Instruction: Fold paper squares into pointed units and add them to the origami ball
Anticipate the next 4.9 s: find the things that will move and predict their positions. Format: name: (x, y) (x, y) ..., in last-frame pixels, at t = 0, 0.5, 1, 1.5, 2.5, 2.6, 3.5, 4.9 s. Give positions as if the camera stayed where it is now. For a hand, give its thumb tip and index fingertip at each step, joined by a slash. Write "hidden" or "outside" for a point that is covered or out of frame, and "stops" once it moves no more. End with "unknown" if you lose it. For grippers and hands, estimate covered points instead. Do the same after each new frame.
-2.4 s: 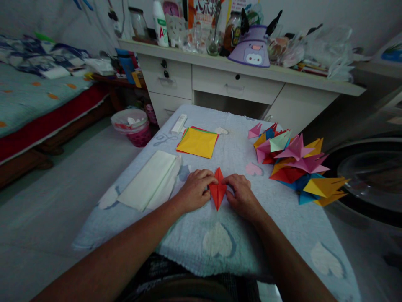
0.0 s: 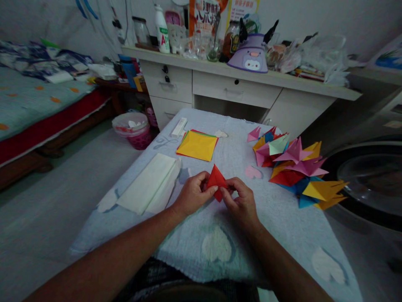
red folded origami paper: (217, 181) (224, 182) (225, 181) (224, 184) (223, 186) (223, 187) (222, 196) (218, 194)
left hand: (216, 188)/(214, 186) (220, 194)/(219, 188) (221, 195)/(219, 190) (215, 187)/(218, 190) (219, 194)/(215, 192) (218, 194)/(216, 187) (223, 200)/(220, 200) (222, 190)/(219, 186)
right hand: (223, 189)/(222, 189) (225, 188)/(225, 189) (218, 197)/(224, 191) (225, 191)/(224, 188) (221, 192)/(221, 190) (221, 191)/(220, 189) (231, 184)/(232, 192) (222, 188)/(224, 198)

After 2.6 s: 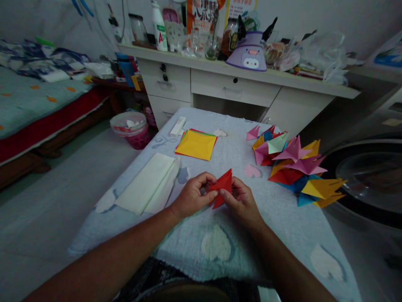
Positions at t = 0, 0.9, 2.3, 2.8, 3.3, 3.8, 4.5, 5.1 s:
red folded origami paper: (222, 186) (221, 195) (217, 193) (218, 197) (219, 198) (220, 198) (222, 201) (222, 191)
left hand: (217, 193)/(215, 186) (222, 199)/(219, 199) (221, 189)/(218, 185) (220, 193)/(214, 194) (222, 194)/(218, 195) (223, 193)/(219, 195) (224, 200)/(221, 203) (223, 197)/(221, 175)
right hand: (220, 190)/(219, 188) (230, 183)/(231, 191) (221, 187)/(223, 197) (219, 188)/(218, 190) (227, 184)/(228, 191) (224, 186)/(225, 186) (232, 180)/(234, 184) (225, 182)/(230, 176)

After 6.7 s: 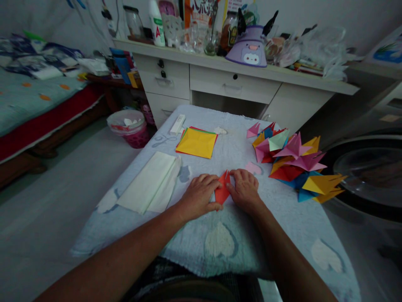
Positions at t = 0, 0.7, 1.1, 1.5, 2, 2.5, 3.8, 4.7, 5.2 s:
red folded origami paper: (222, 190) (223, 190) (222, 189) (222, 190) (222, 190) (222, 189) (222, 188) (226, 182) (223, 180)
left hand: (222, 209)/(222, 191) (221, 196)/(223, 188) (220, 191)/(224, 177) (210, 185)/(221, 187) (218, 184)/(219, 187) (218, 183)/(221, 178) (220, 184)/(219, 175) (220, 179)/(219, 179) (225, 180)/(226, 178)
right hand: (227, 183)/(229, 173) (229, 181)/(231, 175) (226, 186)/(231, 177) (236, 196)/(225, 188) (231, 188)/(229, 188) (228, 185)/(230, 187) (226, 188)/(230, 182) (230, 181)/(231, 182) (230, 185)/(226, 182)

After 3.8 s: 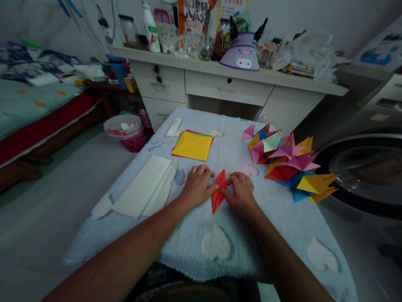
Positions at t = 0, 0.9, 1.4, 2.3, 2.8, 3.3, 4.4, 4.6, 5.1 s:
red folded origami paper: (219, 190) (221, 184) (218, 182) (219, 189) (218, 189) (218, 180) stops
left hand: (216, 186)/(215, 177) (215, 181)/(215, 182) (220, 182)/(221, 180) (213, 185)/(217, 181) (205, 189)/(216, 186) (215, 185)/(213, 187) (213, 184)/(211, 180) (213, 184)/(211, 180) (212, 179)/(213, 179)
right hand: (223, 190)/(226, 184) (225, 183)/(227, 184) (225, 187)/(221, 184) (225, 187)/(222, 184) (228, 194)/(222, 185) (226, 186)/(224, 187) (225, 185)/(227, 178) (228, 186)/(228, 179) (226, 180)/(224, 184)

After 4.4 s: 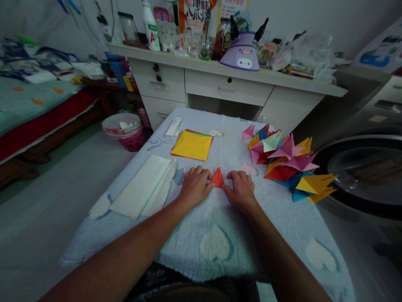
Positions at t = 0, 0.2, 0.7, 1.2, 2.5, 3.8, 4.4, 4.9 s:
left hand: (212, 184)/(210, 180) (212, 184)/(211, 180) (212, 179)/(212, 178) (212, 180)/(214, 178) (213, 182)/(215, 182) (218, 179)/(217, 171) (216, 181)/(215, 178) (216, 178)/(213, 176)
right hand: (224, 185)/(227, 178) (227, 186)/(227, 179) (225, 180)/(223, 184) (223, 191)/(220, 188) (225, 186)/(223, 183) (225, 186)/(227, 181) stops

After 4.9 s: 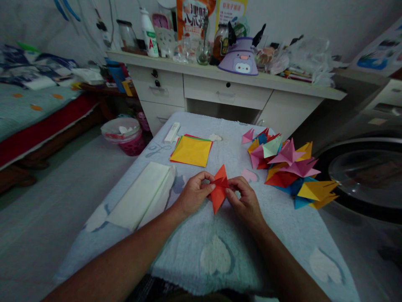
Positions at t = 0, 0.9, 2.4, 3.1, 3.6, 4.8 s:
red folded origami paper: (219, 188) (214, 188) (216, 184) (225, 188) (217, 193) (211, 200)
left hand: (216, 186)/(213, 183) (214, 189)/(220, 189) (215, 190)/(218, 186) (223, 191)/(227, 189) (223, 194)/(226, 194) (224, 194)/(226, 196)
right hand: (227, 189)/(225, 187) (228, 191)/(228, 191) (227, 189)/(228, 195) (231, 193)/(230, 195) stops

